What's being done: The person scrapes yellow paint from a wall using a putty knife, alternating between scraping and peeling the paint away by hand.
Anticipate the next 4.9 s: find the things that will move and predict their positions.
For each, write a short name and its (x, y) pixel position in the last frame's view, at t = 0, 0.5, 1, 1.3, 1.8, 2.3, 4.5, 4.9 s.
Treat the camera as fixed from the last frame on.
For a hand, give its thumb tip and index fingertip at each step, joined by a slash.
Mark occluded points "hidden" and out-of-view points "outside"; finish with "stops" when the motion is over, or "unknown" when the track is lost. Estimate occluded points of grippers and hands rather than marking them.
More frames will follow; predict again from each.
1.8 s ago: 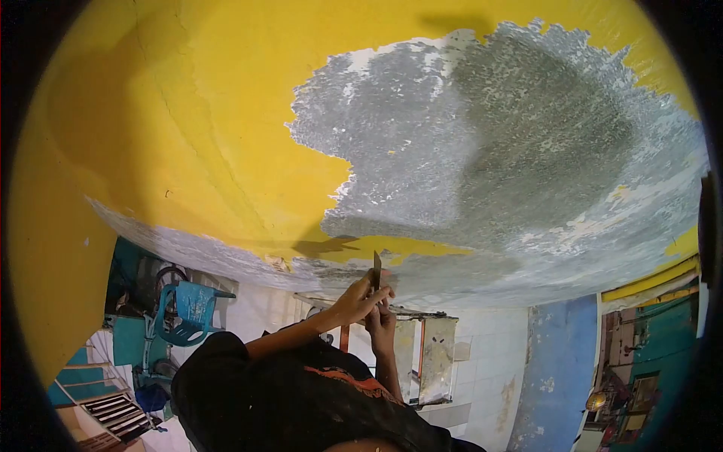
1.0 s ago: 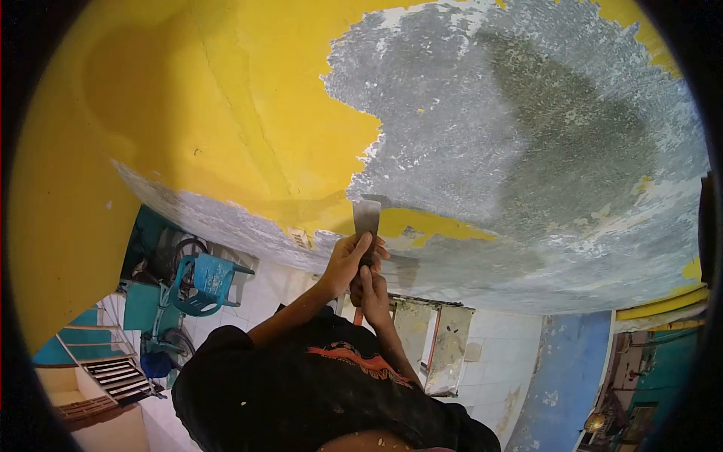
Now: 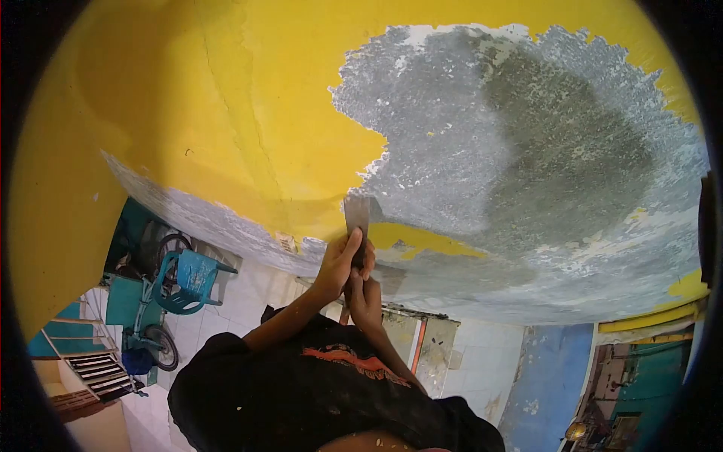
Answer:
putty knife with black handle: (358, 233) (366, 252) (360, 244) (357, 234) (358, 205) (356, 232) (318, 260) (338, 269)
left hand: (354, 227)/(368, 249) (357, 241)/(377, 262) (355, 238)/(369, 259) (352, 228)/(365, 252) (352, 196)/(364, 227) (355, 228)/(366, 254) (318, 246)/(330, 259) (341, 259)/(351, 272)
right hand: (357, 270)/(348, 286) (362, 289)/(362, 306) (353, 280)/(350, 301) (350, 272)/(347, 293) (348, 242)/(347, 266) (354, 264)/(350, 290) (574, 444)/(620, 391) unknown

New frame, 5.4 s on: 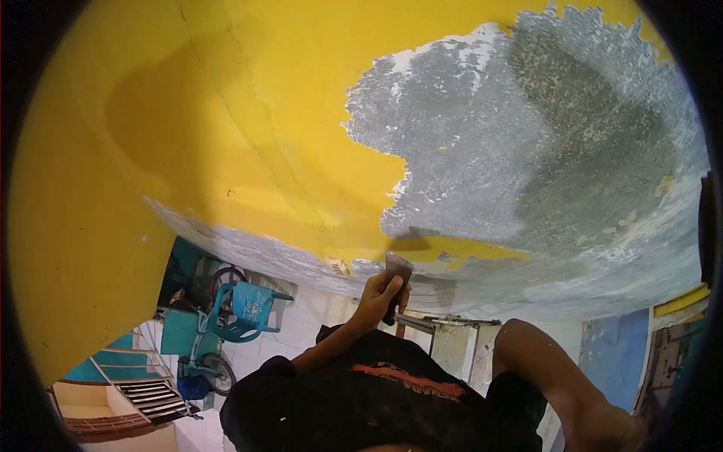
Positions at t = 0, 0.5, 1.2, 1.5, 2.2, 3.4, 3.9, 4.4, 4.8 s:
putty knife with black handle: (395, 287) (400, 280) (394, 286) (384, 285) (380, 290) (396, 278) (390, 271) (397, 261) (404, 282)
left hand: (399, 277)/(407, 288) (403, 275)/(411, 287) (399, 281)/(406, 292) (390, 280)/(397, 291) (384, 285)/(391, 295) (393, 265)/(414, 278) (380, 258)/(400, 266) (394, 253)/(408, 268) (402, 270)/(415, 286)

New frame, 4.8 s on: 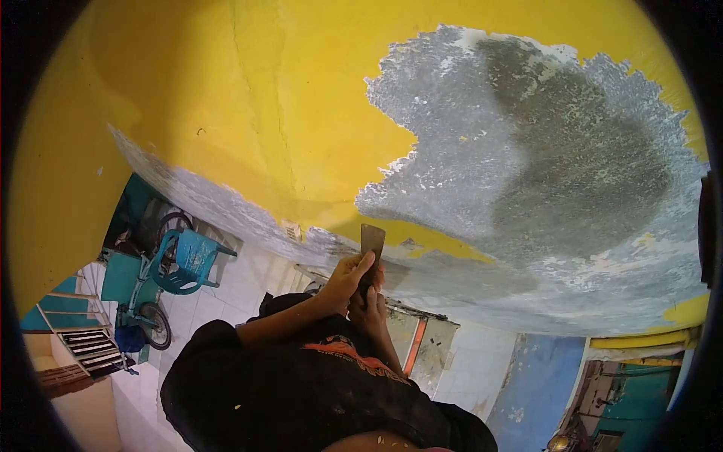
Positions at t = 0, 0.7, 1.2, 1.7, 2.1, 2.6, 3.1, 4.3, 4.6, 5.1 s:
putty knife with black handle: (368, 262) (362, 261) (361, 246) (371, 246) (368, 236) (375, 237) (369, 238) (374, 233) (388, 253) (378, 245)
left hand: (371, 250)/(381, 269) (362, 249)/(368, 268) (361, 236)/(368, 255) (371, 238)/(377, 255) (367, 230)/(375, 246) (357, 235)/(375, 235) (332, 230)/(330, 243) (333, 236)/(329, 248) (325, 230)/(321, 242) (328, 228)/(324, 240)
right hand: (367, 287)/(359, 296) (366, 279)/(353, 289) (366, 271)/(356, 263) (375, 271)/(364, 268) (374, 262)/(361, 263) (385, 255)/(376, 277) (377, 259)/(369, 282) (384, 256)/(378, 281) (396, 273)/(389, 296) (388, 263)/(382, 290)

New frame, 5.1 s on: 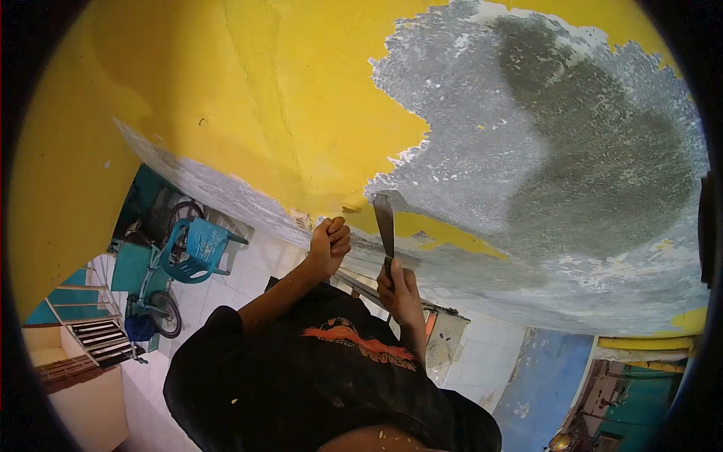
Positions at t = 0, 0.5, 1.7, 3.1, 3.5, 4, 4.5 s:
putty knife with black handle: (387, 238) (382, 232) (377, 228) (386, 252) (390, 256) (389, 256) (354, 239)
left hand: (336, 219)/(331, 231) (365, 222)/(388, 232) (374, 228)/(382, 245) (386, 246)/(390, 264) (389, 251)/(393, 268) (390, 248)/(394, 267) (357, 231)/(366, 242)
right hand: (397, 258)/(390, 285) (391, 257)/(383, 279) (378, 252)/(364, 245) (387, 274)/(380, 293) (389, 278)/(381, 301) (389, 274)/(382, 294) (362, 260)/(347, 285)

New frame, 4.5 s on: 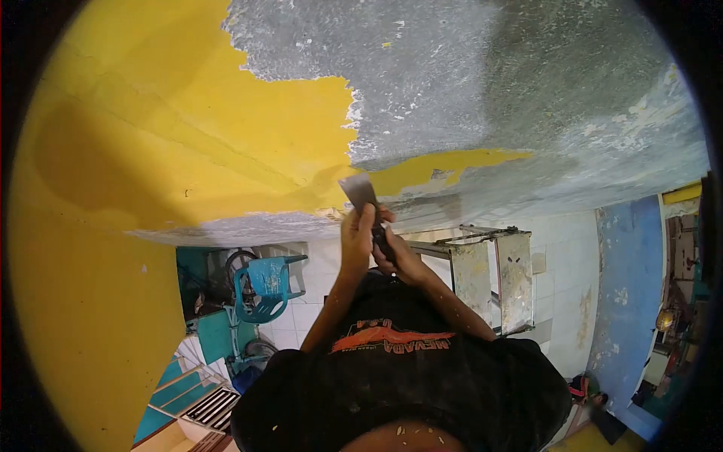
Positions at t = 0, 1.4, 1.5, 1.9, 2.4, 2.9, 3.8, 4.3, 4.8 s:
putty knife with black handle: (371, 212) (378, 178) (381, 182) (370, 168) (383, 194) (373, 183) (347, 184) (452, 237) (443, 238)
left hand: (366, 205)/(382, 209) (377, 174)/(398, 186) (380, 178)/(402, 191) (369, 157)/(394, 171) (382, 195)/(397, 208) (373, 183)/(385, 199) (364, 189)/(389, 192) (397, 272)/(412, 241) outside/(544, 435)
right hand: (389, 228)/(388, 257) (394, 223)/(382, 235) (396, 228)/(385, 242) (393, 204)/(388, 238) (398, 226)/(392, 247) (389, 212)/(382, 214) (380, 208)/(379, 210) (452, 249)/(459, 249) (452, 250)/(457, 246)

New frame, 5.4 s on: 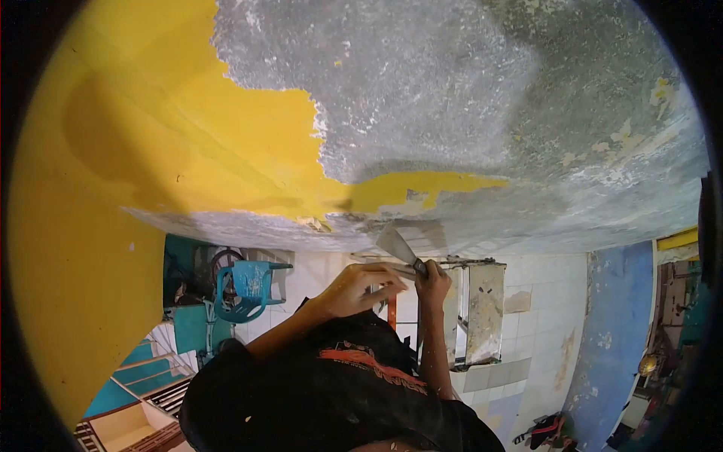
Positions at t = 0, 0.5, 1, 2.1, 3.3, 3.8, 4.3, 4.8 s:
putty knife with black handle: (410, 258) (404, 255) (359, 214) (348, 196) (364, 219) (359, 210) (353, 205) (348, 200)
left hand: (396, 294)/(401, 287) (380, 278)/(382, 263) (348, 201)/(367, 215) (334, 190)/(359, 207) (353, 203)/(373, 222) (343, 196)/(367, 214) (339, 195)/(362, 213) (337, 192)/(362, 208)
right hand: (421, 269)/(427, 271) (413, 267)/(420, 272) (372, 245)/(377, 258) (364, 233)/(368, 259) (373, 245)/(379, 260) (367, 237)/(371, 254) (364, 238)/(369, 258) (361, 230)/(367, 248)

